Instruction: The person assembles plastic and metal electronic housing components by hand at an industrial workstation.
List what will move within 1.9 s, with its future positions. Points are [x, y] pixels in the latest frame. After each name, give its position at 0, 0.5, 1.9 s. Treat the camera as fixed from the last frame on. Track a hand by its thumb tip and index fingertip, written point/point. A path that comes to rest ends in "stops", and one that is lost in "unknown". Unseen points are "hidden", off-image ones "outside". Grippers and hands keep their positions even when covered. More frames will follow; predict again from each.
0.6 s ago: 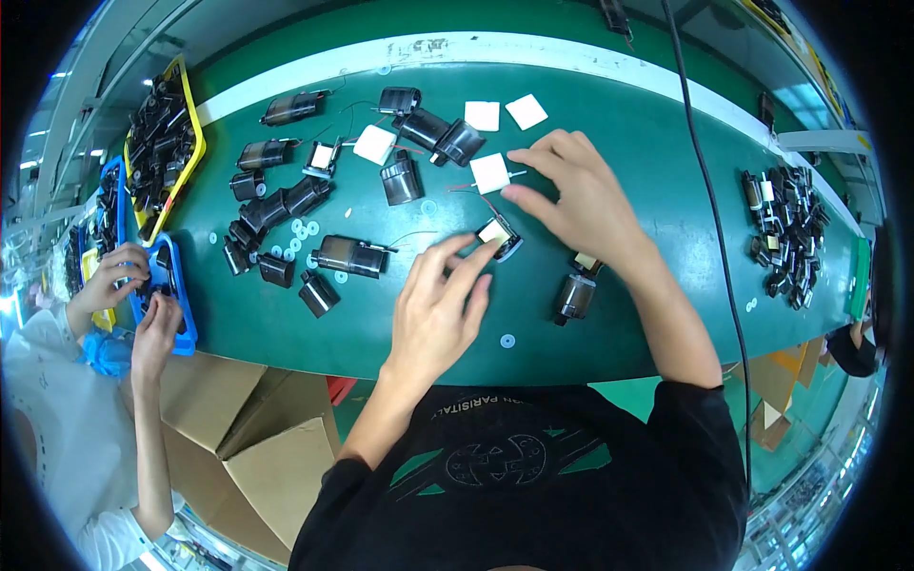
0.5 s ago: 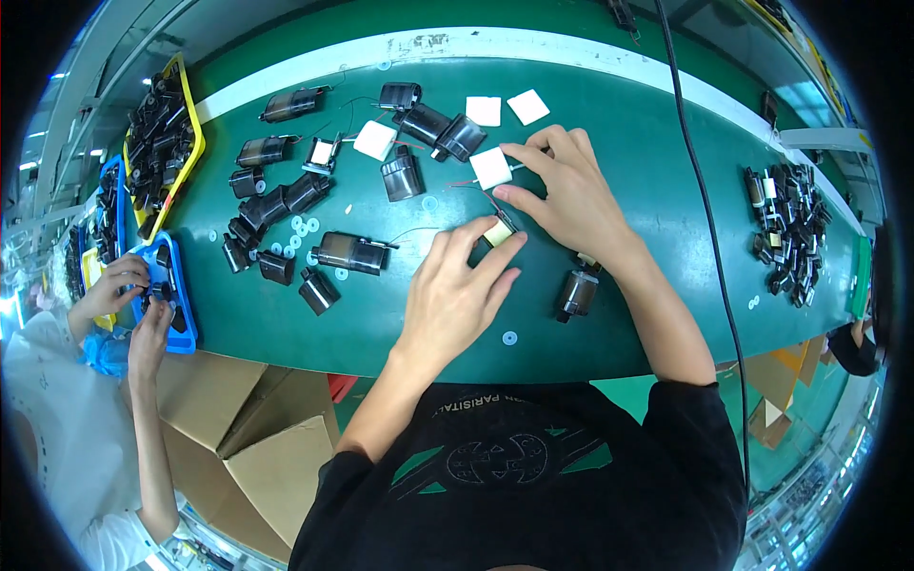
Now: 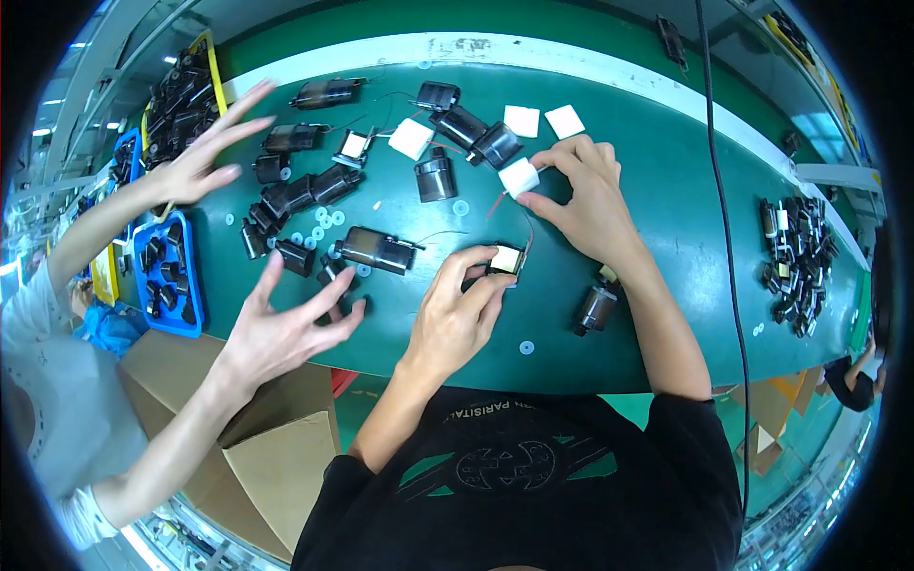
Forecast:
white square battery with wires: [518, 177] [527, 185] [583, 212]
black housing frame with yellowish block: [507, 260] [490, 259] [447, 223]
left hand: [499, 292]/[508, 279] [489, 289]/[493, 277] [482, 204]/[416, 131]
right hand: [530, 200]/[541, 166] [555, 200]/[546, 162] [560, 300]/[619, 233]

